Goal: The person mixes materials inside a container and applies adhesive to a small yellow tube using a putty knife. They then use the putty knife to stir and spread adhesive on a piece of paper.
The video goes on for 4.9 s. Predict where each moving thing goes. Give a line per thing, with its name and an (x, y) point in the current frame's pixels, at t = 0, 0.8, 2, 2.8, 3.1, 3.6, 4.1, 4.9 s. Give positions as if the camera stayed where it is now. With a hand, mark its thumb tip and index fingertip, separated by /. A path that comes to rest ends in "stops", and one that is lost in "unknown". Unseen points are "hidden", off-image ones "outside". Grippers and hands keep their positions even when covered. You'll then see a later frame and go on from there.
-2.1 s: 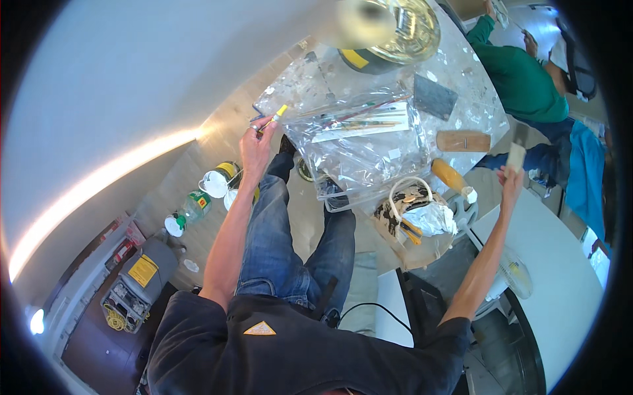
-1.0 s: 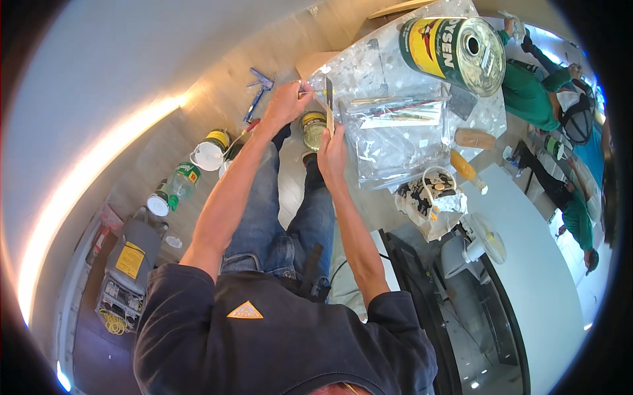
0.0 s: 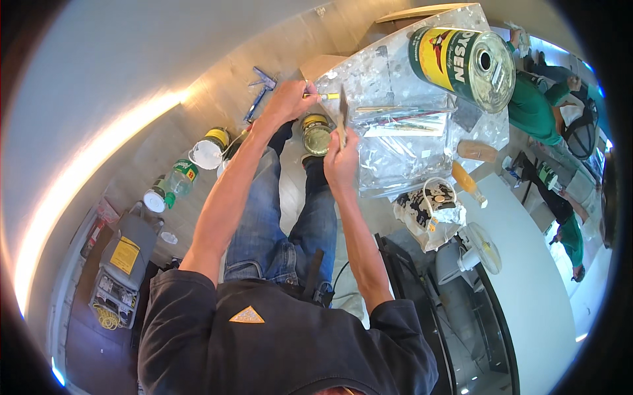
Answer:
small yellow adhesive tube: (327, 97) (325, 96) (352, 100) (462, 246) (454, 250) (448, 261) (443, 249) (436, 230)
putty knife with wooden handle: (342, 116) (337, 108) (418, 122) (418, 115) stops
left hand: (318, 99)/(311, 97) (319, 96)/(313, 91) (336, 105)/(332, 99) (449, 244)/(463, 241) (450, 258)/(456, 248) (440, 261)/(450, 261) (436, 248)/(443, 248) (432, 229)/(437, 227)
right hand: (333, 134)/(340, 125) (330, 132)/(336, 129) (408, 142)/(420, 138) (467, 258)/(460, 248) (463, 258)/(454, 249) (453, 268)/(434, 262) (443, 260)/(429, 253) (430, 239)/(430, 231)

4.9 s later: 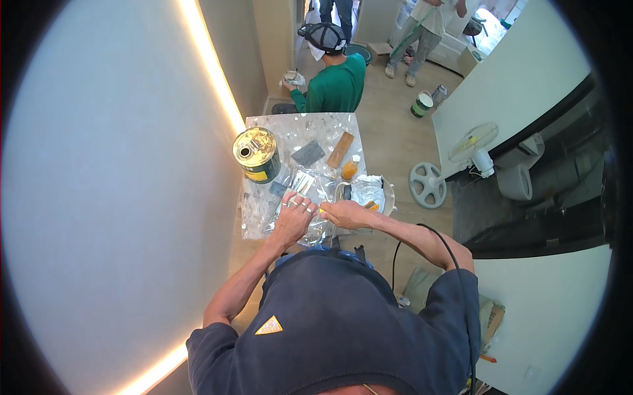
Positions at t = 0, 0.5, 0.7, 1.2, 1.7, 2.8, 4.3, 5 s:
small yellow adhesive tube: (319, 209) (318, 201) (316, 193) (323, 178) (325, 182) (346, 204) (465, 260) (461, 182)
left hand: (312, 213)/(314, 208) (314, 205)/(313, 199) (310, 195)/(312, 190) (318, 182)/(320, 177) (325, 188)/(324, 180) (348, 210)/(348, 208) (463, 257)/(461, 254) (462, 177)/(459, 175)
right hand: (323, 216)/(328, 213) (322, 205)/(328, 201) (321, 196)/(326, 191) (327, 183)/(332, 176) (339, 181)/(345, 193) (366, 204)/(366, 207) (557, 280)/(557, 270) (469, 206)/(465, 209)

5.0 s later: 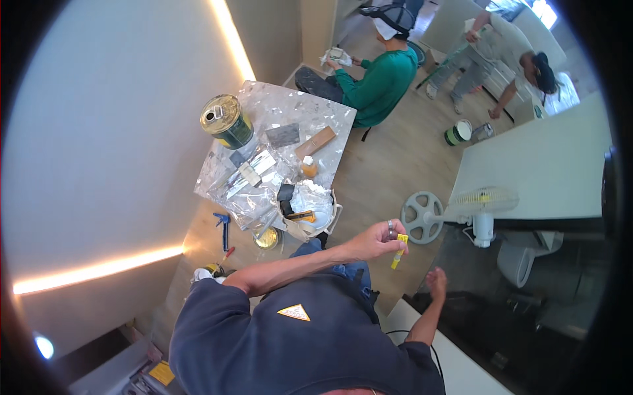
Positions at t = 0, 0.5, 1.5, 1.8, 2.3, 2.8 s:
small yellow adhesive tube: (400, 251) (384, 179) (349, 157) (355, 148) (354, 147) (351, 128)
left hand: (404, 245)/(404, 240) (385, 172)/(382, 170) (348, 152)/(345, 153) (353, 144)/(350, 145) (353, 143)/(349, 144) (349, 125)/(345, 126)
right hand: (438, 268)/(433, 268) (410, 193)/(407, 196) (343, 116)/(344, 117) (341, 114)/(343, 115) (340, 118)/(344, 118) (340, 122)/(346, 121)

